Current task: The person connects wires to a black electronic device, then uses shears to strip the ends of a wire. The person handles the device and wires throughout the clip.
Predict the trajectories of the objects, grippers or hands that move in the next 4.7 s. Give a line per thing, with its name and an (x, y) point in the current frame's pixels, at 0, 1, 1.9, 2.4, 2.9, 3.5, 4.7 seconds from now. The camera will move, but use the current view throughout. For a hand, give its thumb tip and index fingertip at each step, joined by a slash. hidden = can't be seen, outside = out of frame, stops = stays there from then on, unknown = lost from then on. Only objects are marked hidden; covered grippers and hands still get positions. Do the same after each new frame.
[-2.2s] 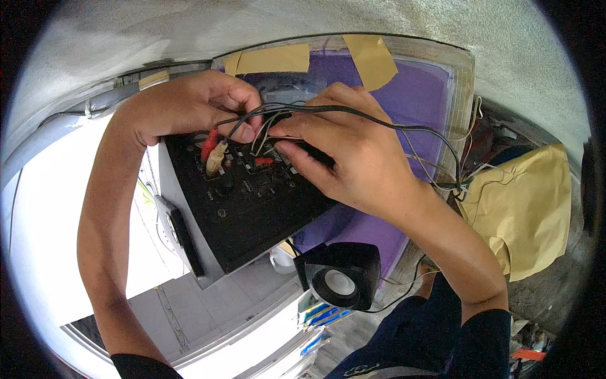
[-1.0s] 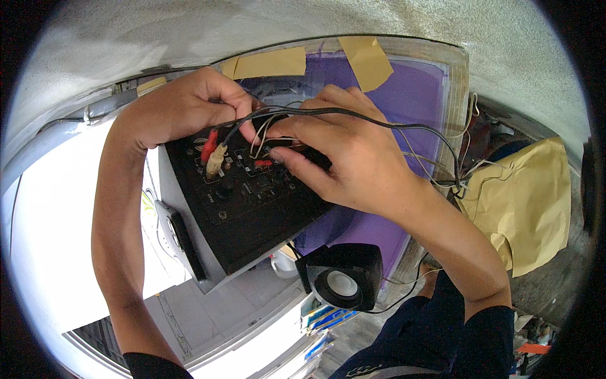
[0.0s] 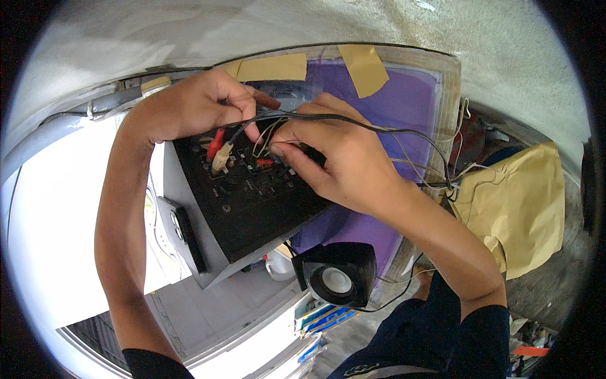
thin white speaker wire: (262, 134) (262, 134) (262, 134) (262, 134) (262, 134) (262, 134) (292, 124)
left hand: (246, 121)/(252, 135) (252, 145)/(250, 139) (250, 134)/(247, 133) (257, 134)/(251, 131) (265, 128)/(257, 124) (251, 132)/(255, 124) (279, 143)/(280, 114)
right hand: (282, 155)/(285, 143) (319, 293)/(311, 268) (332, 316)/(334, 284) (337, 313)/(335, 278) (342, 310)/(341, 276) (334, 311)/(327, 280) (309, 142)/(304, 130)

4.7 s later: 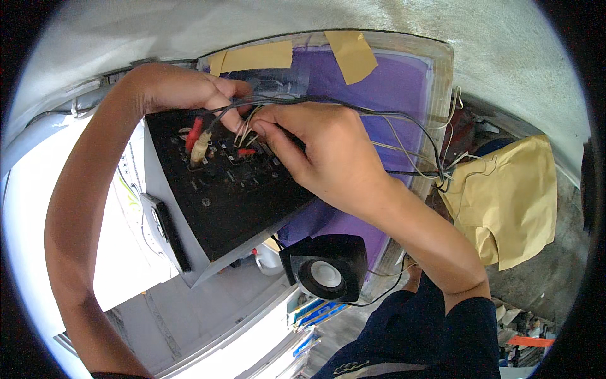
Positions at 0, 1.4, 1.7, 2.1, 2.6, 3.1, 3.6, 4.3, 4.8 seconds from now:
thin white speaker wire: (252, 116) (240, 124) (237, 124) (238, 124) (242, 129) (245, 132) (243, 139) stops
left hand: (243, 135)/(250, 107) (232, 135)/(249, 113) (230, 137)/(244, 123) (225, 138)/(239, 120) (227, 143)/(241, 120) (230, 145)/(238, 124) (227, 145)/(239, 124) (228, 146)/(238, 127) (222, 152)/(241, 129)
right hand: (269, 132)/(265, 121) (238, 134)/(241, 127) (237, 137)/(243, 129) (241, 138)/(247, 130) (246, 131)/(256, 127) (250, 138)/(268, 135) (249, 146)/(261, 139) (243, 142)/(250, 138) (255, 143)/(249, 135)

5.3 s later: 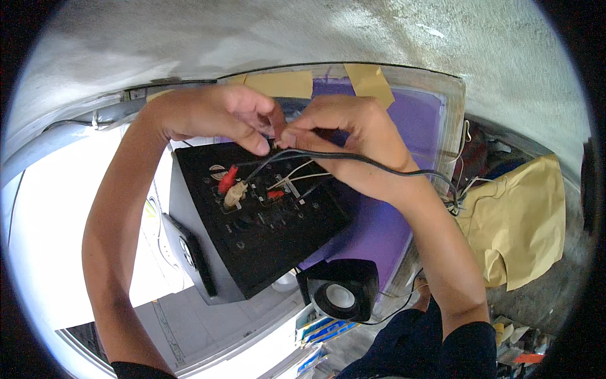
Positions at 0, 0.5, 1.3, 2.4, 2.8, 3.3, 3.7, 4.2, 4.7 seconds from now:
thin white speaker wire: (282, 140) (292, 114) (287, 107) (278, 106) (291, 100) (291, 104) (290, 105) (288, 139) (283, 164)
left hand: (268, 154)/(281, 140) (270, 116)/(267, 107) (243, 94)/(244, 76) (252, 105)/(252, 98) (258, 94)/(262, 82) (263, 115)/(274, 98) (267, 107)/(271, 96) (253, 132)/(248, 91) (276, 170)/(260, 141)
right hand: (296, 139)/(291, 135) (314, 105)/(310, 98) (301, 112)/(300, 109) (306, 103)/(299, 89) (302, 106)/(305, 98) (304, 109)/(304, 101) (300, 111)/(300, 100) (298, 136)/(296, 132) (304, 167)/(296, 160)

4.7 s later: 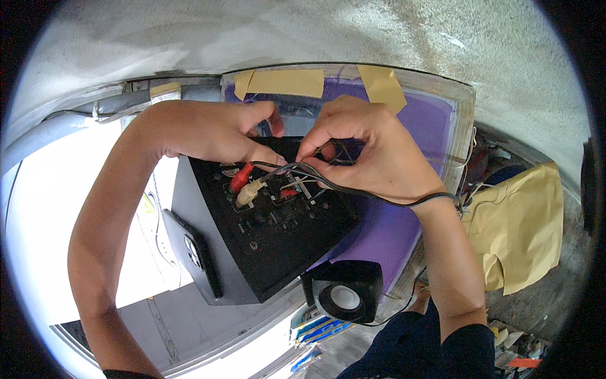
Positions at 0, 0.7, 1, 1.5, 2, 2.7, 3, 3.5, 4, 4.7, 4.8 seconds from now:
left hand: (284, 168)/(266, 139) (281, 182)/(285, 135) (281, 183)/(290, 136) (278, 182)/(294, 126) (274, 182)/(288, 127) (84, 205)/(85, 165) (273, 339)/(262, 328) (351, 315)/(337, 305) (355, 319)/(354, 309) outside outside
right hand: (313, 166)/(306, 159) (309, 171)/(301, 158) (308, 173)/(301, 160) (309, 185)/(302, 164) (306, 185)/(296, 164) (327, 206)/(322, 146) (357, 319)/(348, 297) (360, 304)/(357, 280) (354, 298)/(351, 282) (367, 253)/(361, 236) (380, 223)/(370, 206)

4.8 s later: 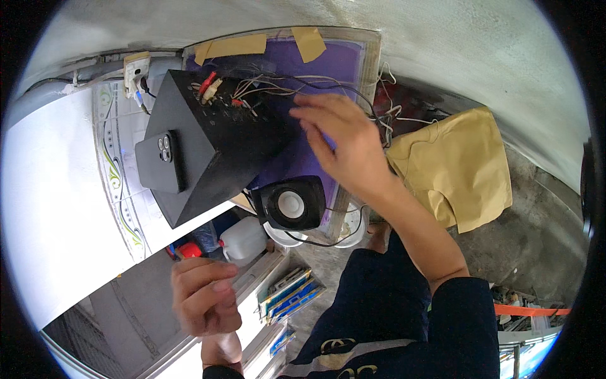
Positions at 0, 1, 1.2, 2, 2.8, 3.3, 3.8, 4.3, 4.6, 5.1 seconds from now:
thin white speaker wire: (260, 90) (260, 90) (260, 90) (260, 90) (260, 90) (260, 90) (260, 90) (266, 102) (256, 106) (251, 94)
left hand: (235, 289)/(231, 288) (347, 297)/(350, 293) (346, 295)/(347, 291) (348, 292)/(351, 289) (244, 263)/(244, 261) (209, 66)/(213, 62) (222, 89)/(230, 82) (238, 83)/(232, 77) (235, 84)/(237, 76) (261, 203)/(230, 131)
right hand: (310, 127)/(300, 110) (408, 120)/(401, 111) (417, 104)/(413, 99) (418, 122)/(420, 119) (274, 115)/(263, 98) (268, 77)/(261, 72) (274, 88)/(265, 80) (267, 120)/(260, 113) (263, 112)/(258, 106) (258, 105)/(255, 94)

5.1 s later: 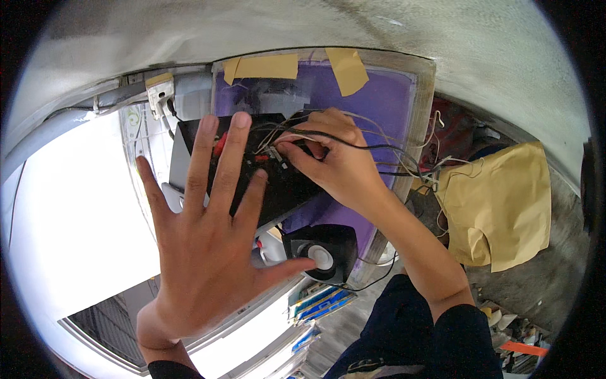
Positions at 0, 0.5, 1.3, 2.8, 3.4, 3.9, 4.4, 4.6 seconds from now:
thin white speaker wire: (278, 140) (273, 139) (292, 125) (270, 145) (268, 149) (264, 151) (307, 158) (310, 164)
left hand: (286, 265)/(254, 191) (265, 240)/(262, 163) (256, 221)/(262, 162) (267, 186)/(265, 173) (269, 187)/(266, 169) (269, 184)/(266, 168) (279, 203)/(270, 177) (288, 184)/(288, 176)
right hand: (287, 152)/(284, 138) (276, 147)/(277, 137) (299, 134)/(302, 117) (281, 153)/(286, 139) (277, 155)/(281, 146) (277, 155)/(277, 143) (314, 158)/(312, 154) (314, 168)/(312, 161)

